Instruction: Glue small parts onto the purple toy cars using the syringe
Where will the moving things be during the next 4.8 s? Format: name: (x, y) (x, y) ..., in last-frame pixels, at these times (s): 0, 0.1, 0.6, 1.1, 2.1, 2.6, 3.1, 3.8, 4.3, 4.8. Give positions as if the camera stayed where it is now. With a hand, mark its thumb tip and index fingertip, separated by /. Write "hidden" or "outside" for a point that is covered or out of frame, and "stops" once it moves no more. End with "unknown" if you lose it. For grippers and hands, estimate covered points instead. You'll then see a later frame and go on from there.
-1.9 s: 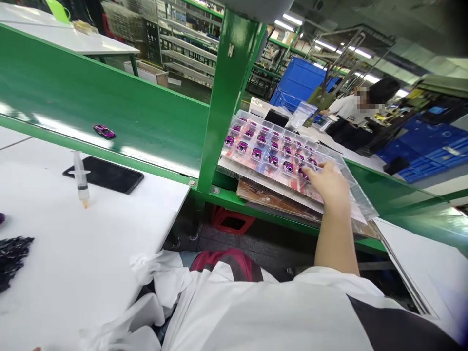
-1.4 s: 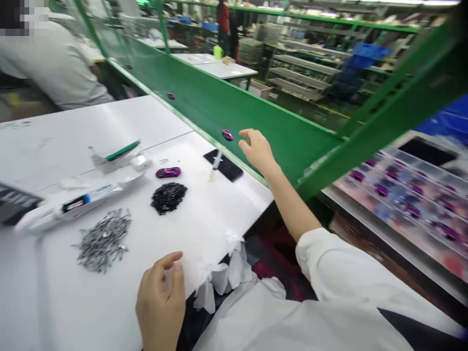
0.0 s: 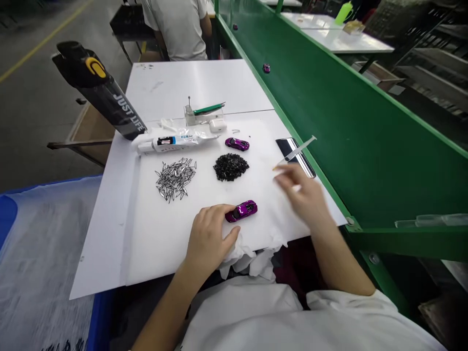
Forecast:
glue syringe: (295, 152) (295, 152) (306, 154) (280, 198) (291, 202) (329, 233) (371, 267) (330, 262) (322, 252) (321, 246)
crumpled white tissue: (267, 255) (267, 255) (267, 255) (267, 255) (267, 255) (267, 255) (267, 255) (280, 259) stops
left hand: (233, 223)/(234, 209) (232, 222)/(235, 207) (233, 220)/(232, 207) (235, 216)/(234, 210) (236, 216)/(235, 210) (236, 219)/(234, 211) (275, 283)/(269, 269) (278, 270)/(279, 276) (286, 267)/(276, 274) (285, 267)/(277, 272)
right hand: (278, 176)/(279, 169) (309, 153)/(320, 136) (294, 151)/(289, 155) (289, 199)/(283, 213) (303, 171)/(293, 213) unknown

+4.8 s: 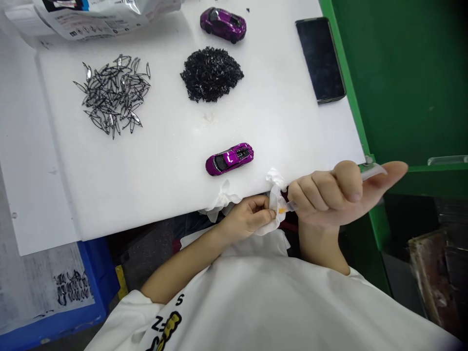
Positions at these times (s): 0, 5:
purple toy car: (230, 159) (232, 149)
crumpled white tissue: (274, 202) (262, 182)
left hand: (277, 213)/(267, 218) (211, 158)/(211, 153)

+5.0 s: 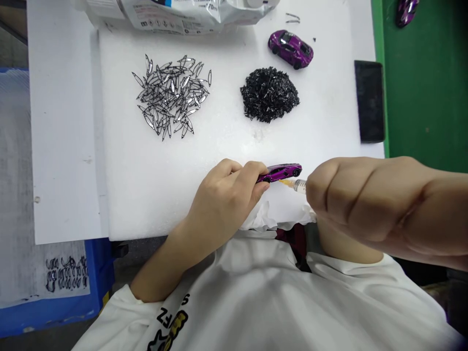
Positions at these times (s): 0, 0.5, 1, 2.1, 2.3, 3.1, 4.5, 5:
purple toy car: (279, 173) (278, 173) (278, 173) (277, 172) (277, 172) (278, 172) (274, 185) (274, 185)
small black-rimmed window piece: hidden hidden hidden hidden hidden hidden (207, 80) (261, 275)
left hand: (268, 182)/(265, 176) (265, 183)/(264, 177) (263, 182)/(265, 176) (263, 182)/(264, 175) (264, 182)/(264, 175) (266, 183)/(264, 174) (225, 225)/(221, 217) unknown

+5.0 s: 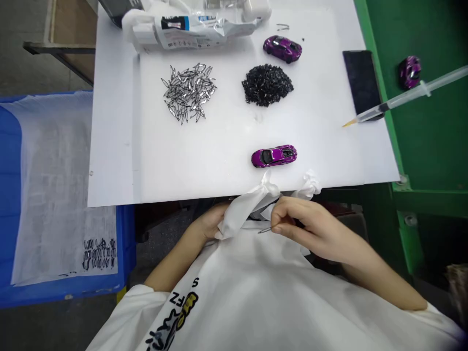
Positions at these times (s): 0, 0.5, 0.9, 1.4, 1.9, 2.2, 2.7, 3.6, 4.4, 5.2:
purple toy car: (274, 156) (274, 156) (274, 156) (275, 156) (274, 147) (274, 147) (277, 147) (277, 147) (278, 149) (272, 153)
crumpled white tissue: (259, 194) (257, 204) (259, 202) (262, 191) stops
small black-rimmed window piece: (265, 230) (266, 210) (273, 212) hidden hidden hidden hidden hidden hidden hidden
right hand: (276, 227)/(279, 231) (270, 211)/(268, 208) (286, 209)/(282, 212) (302, 151)/(300, 148) (293, 135)/(291, 134) (293, 135)/(289, 136) (302, 131)/(291, 131) (304, 132)/(291, 132) (303, 137)/(288, 136) (314, 148)/(307, 133)

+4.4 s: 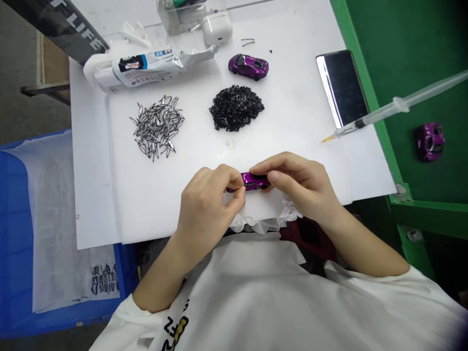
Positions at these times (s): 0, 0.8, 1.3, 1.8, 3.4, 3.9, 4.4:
purple toy car: (250, 181) (247, 183) (243, 181) (246, 182) (299, 148) stops
left hand: (233, 186)/(238, 190) (228, 193)/(237, 174) stops
right hand: (268, 175)/(254, 172) (281, 185)/(272, 170) (449, 119)/(450, 129) unknown

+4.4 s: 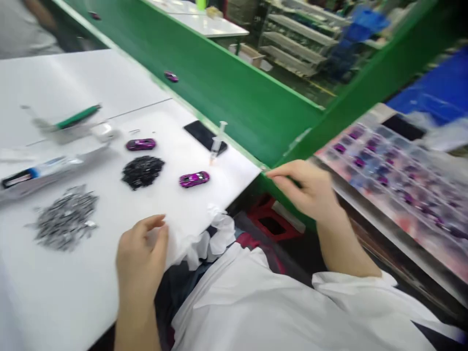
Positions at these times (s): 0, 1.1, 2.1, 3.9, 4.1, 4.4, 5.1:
purple toy car: (195, 179) (172, 219) (174, 214) stops
glue syringe: (217, 142) (218, 144) (168, 191) (179, 176) (174, 182) (155, 203) (178, 196)
left hand: (161, 227)/(160, 220) (163, 236)/(161, 218) (152, 229)/(153, 221) stops
right hand: (284, 178)/(274, 177) (216, 143)/(218, 128) (161, 180)/(183, 199) (174, 168)/(187, 182) unknown

